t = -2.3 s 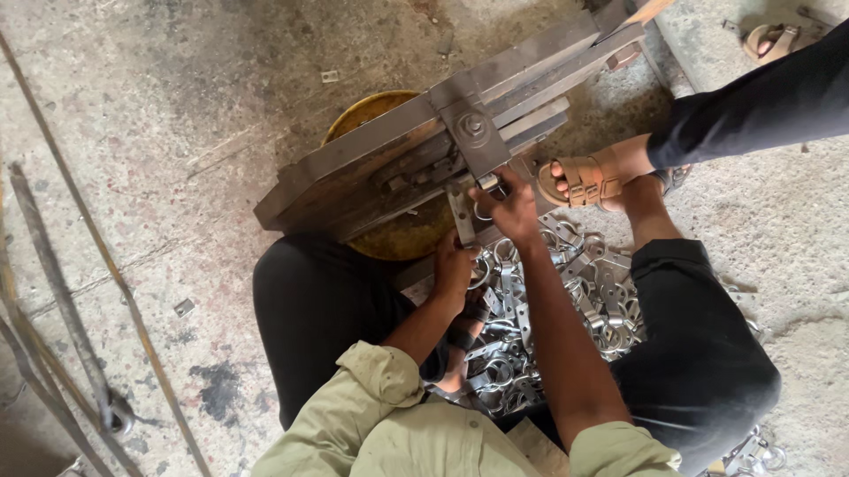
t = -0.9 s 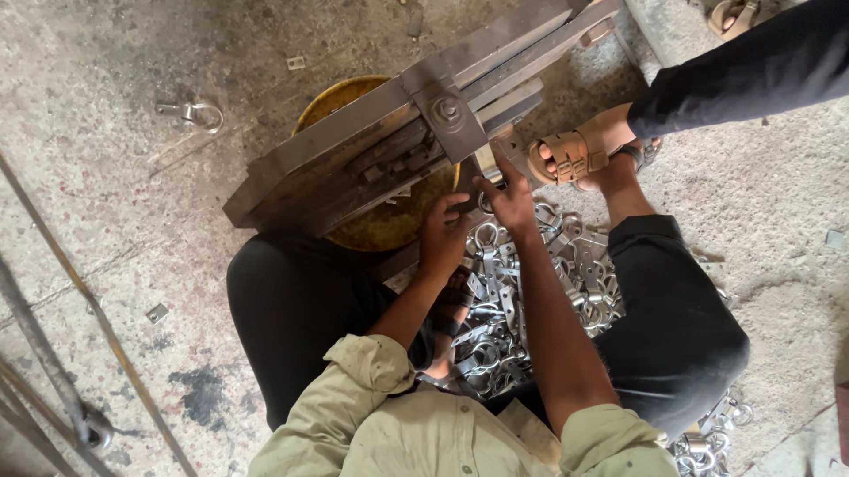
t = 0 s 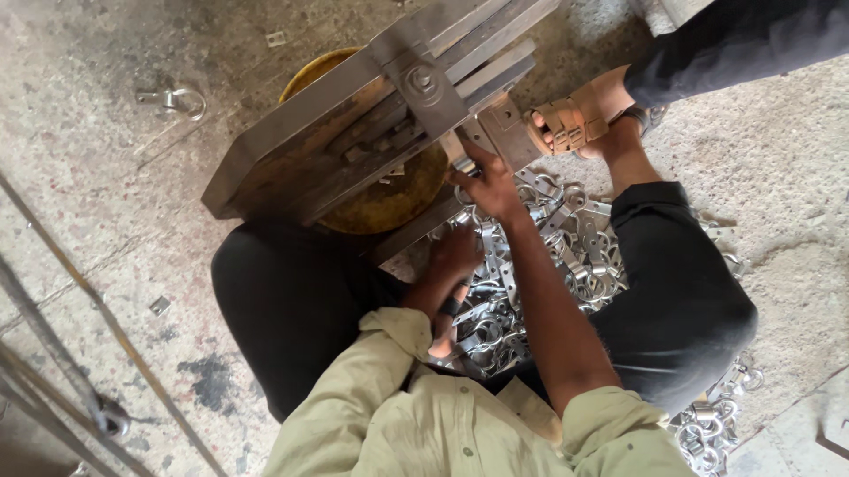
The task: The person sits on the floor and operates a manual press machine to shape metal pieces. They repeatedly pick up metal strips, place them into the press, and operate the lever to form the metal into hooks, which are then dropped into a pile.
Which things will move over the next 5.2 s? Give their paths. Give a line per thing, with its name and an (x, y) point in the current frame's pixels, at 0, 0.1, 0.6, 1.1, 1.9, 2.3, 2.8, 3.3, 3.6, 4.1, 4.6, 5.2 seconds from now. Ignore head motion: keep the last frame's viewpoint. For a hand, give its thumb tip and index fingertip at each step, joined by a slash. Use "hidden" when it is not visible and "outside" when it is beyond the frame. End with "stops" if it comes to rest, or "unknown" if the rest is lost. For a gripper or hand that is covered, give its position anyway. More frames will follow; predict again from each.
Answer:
silver metal strap with ring: (460, 162) (460, 160) (462, 159) (483, 127) (445, 146) (451, 154) (479, 143) (288, 105) (99, 68) stops
silver metal strap with ring: hidden hidden hidden hidden (415, 282) (436, 279) (445, 258) (475, 164) (472, 146) (465, 156) (465, 155) (471, 163)
left hand: (480, 252)/(471, 229) (482, 258)/(475, 251) (473, 269)/(475, 256) (477, 274)/(482, 264) (404, 259)/(413, 260) (420, 253)/(429, 253) (457, 246)/(453, 226) (488, 188)/(473, 155) (484, 191)/(472, 147) (479, 196)/(468, 168) (460, 177)/(455, 166) (469, 168)/(467, 170)
right hand: (446, 177)/(455, 137) (445, 176)/(453, 138) (453, 174)/(461, 141) (463, 140)/(488, 109) (430, 160)/(454, 120) (434, 165)/(452, 131) (476, 152)/(481, 139) (523, 139)/(556, 83) (474, 170)/(484, 135) (455, 167)/(468, 124) (452, 172)/(458, 123) (468, 239)/(493, 212)

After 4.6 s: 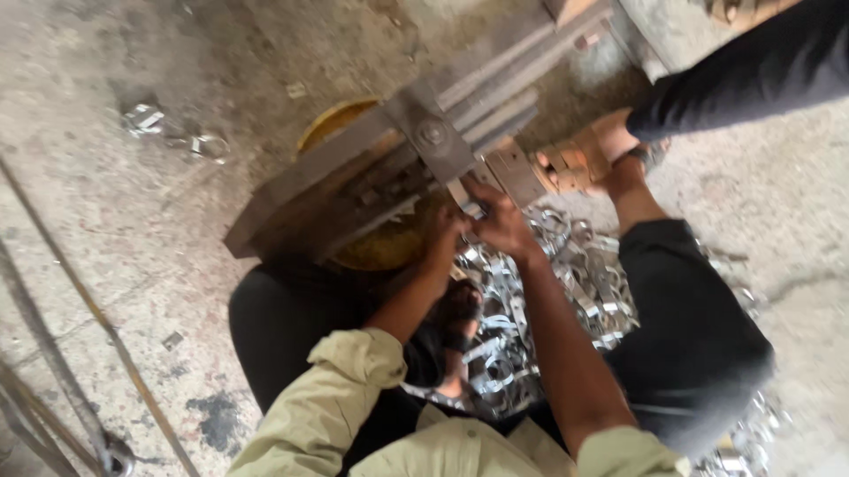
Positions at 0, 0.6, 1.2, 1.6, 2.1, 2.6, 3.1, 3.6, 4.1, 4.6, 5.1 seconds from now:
silver metal strap with ring: (467, 201) (475, 208) (490, 182) (470, 192) (460, 195) (458, 196) (492, 193) (348, 187) (41, 175) stops
silver metal strap with ring: hidden hidden hidden hidden hidden hidden hidden hidden (507, 251) (480, 212) (490, 180)
left hand: (465, 219)/(460, 208) (473, 210)/(472, 211) (488, 206)/(487, 193) (477, 201)/(461, 181) (467, 203)/(451, 188) (458, 197)/(452, 190) (472, 207)/(487, 209) (487, 249)/(475, 243) (497, 269)/(497, 244) (474, 210)/(486, 197) (486, 264)/(474, 243)
right hand: (456, 216)/(462, 170) (475, 276)/(500, 249) (494, 205)/(481, 196) (471, 193)/(476, 169) (461, 196)/(463, 178) (457, 194)/(457, 179) (489, 191)/(496, 180) (547, 181)/(558, 160) (515, 268)/(520, 260) (475, 226)/(483, 193) (478, 203)/(497, 166)

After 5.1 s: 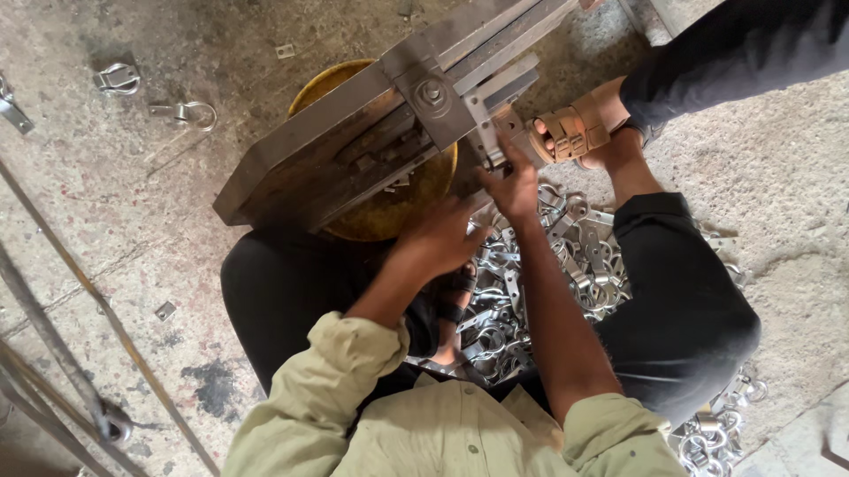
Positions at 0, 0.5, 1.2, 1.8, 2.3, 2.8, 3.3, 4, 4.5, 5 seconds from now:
silver metal strap with ring: (490, 146) (468, 175) (467, 173) (467, 170) (469, 167) (509, 134) (465, 151) (457, 159) stops
left hand: (485, 231)/(472, 210) (464, 247)/(451, 231) (461, 254)/(447, 245) (464, 255)/(451, 242) (462, 255)/(451, 242) (461, 256)/(452, 242) (460, 255)/(454, 242) (464, 259)/(456, 249) stops
right hand: (477, 169)/(498, 130) (453, 194)/(466, 151) (447, 193)/(463, 147) (450, 192)/(473, 160) (454, 192)/(472, 158) (490, 159)/(513, 134) (446, 166)/(468, 144) (441, 173)/(462, 143) (439, 169)/(458, 137) (448, 172)/(465, 136)

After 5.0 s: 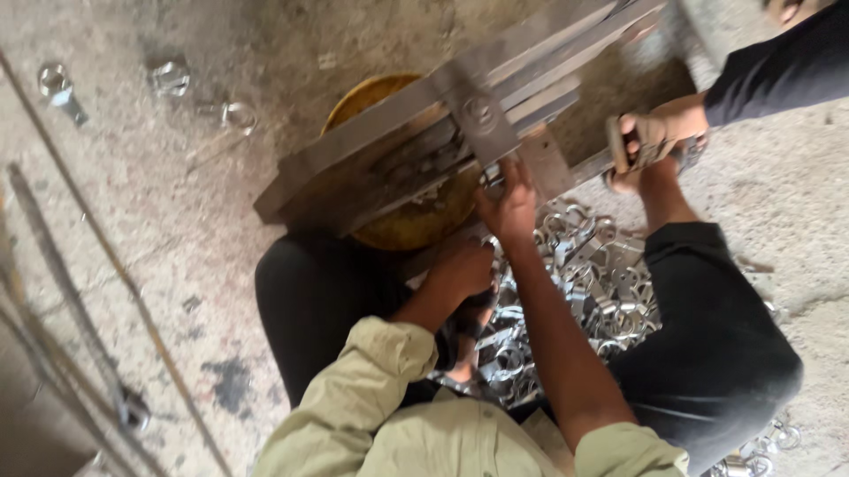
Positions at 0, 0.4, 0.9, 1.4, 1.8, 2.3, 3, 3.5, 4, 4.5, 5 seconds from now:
silver metal strap with ring: (494, 176) (517, 181) (363, 150) (173, 112) stops
silver metal strap with ring: hidden hidden hidden hidden (544, 178) (517, 167) (493, 189) (504, 188) (537, 158) (517, 158) (493, 176)
right hand: (481, 188)/(501, 154) (509, 182)/(526, 162) (553, 201)/(549, 189) (518, 284)/(515, 263) (562, 207)/(554, 182) (496, 198)/(502, 169) (485, 213)/(496, 176) (487, 206)/(510, 172) (520, 179)/(542, 158) (501, 167)/(522, 137) (479, 188)/(493, 150)

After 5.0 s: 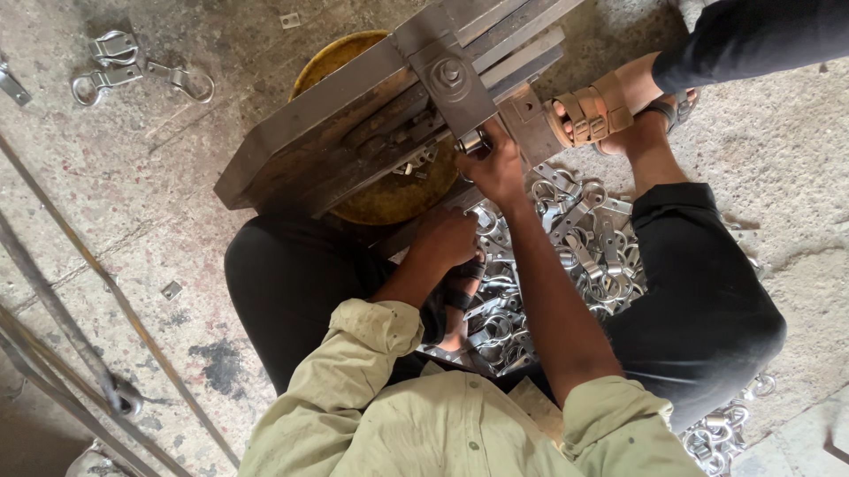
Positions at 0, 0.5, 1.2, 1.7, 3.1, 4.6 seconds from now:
silver metal strap with ring: (471, 142) (475, 141) (588, 141) hidden (187, 42) (187, 42)
silver metal strap with ring: hidden hidden hidden hidden (498, 141) (474, 163)
right hand: (455, 156)/(469, 113) (460, 157)/(472, 120) (586, 126)/(592, 124) (498, 197)/(497, 192) (482, 127)/(486, 147) (458, 154)/(469, 135)

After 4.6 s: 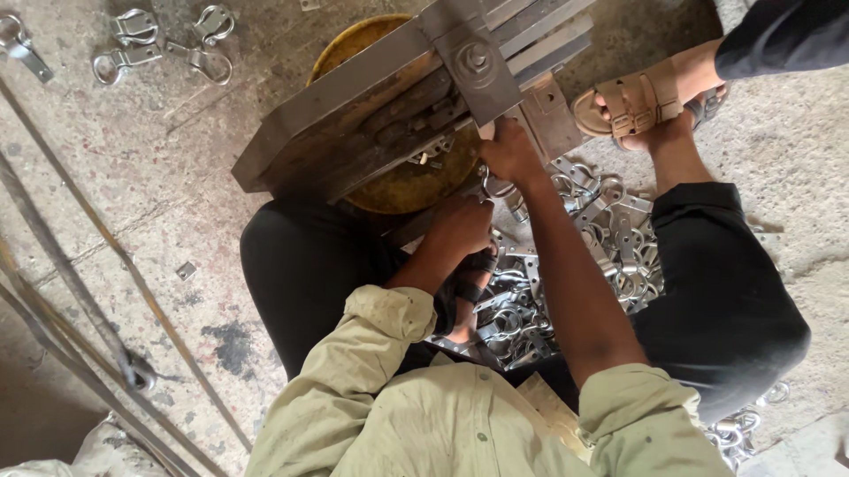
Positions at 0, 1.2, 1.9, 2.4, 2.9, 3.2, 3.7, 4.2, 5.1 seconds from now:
silver metal strap with ring: (492, 156) (505, 146) (501, 148) (525, 100) (512, 117) (504, 126) (492, 128) stops
left hand: (487, 235)/(482, 219) (477, 252)/(473, 243) (481, 264)/(480, 259) (480, 260)/(478, 260) (481, 267)/(482, 260) (484, 271)/(483, 266) (484, 272)/(484, 261) (485, 275)/(485, 265) (492, 279)/(490, 271)
right hand: (477, 147)/(488, 129) (486, 171)/(509, 118) (481, 170)/(505, 120) (503, 122)/(534, 75) (490, 128)/(514, 88) (480, 137)/(498, 100) (470, 142)/(484, 109) (470, 143)/(491, 115) (474, 138)/(500, 110)

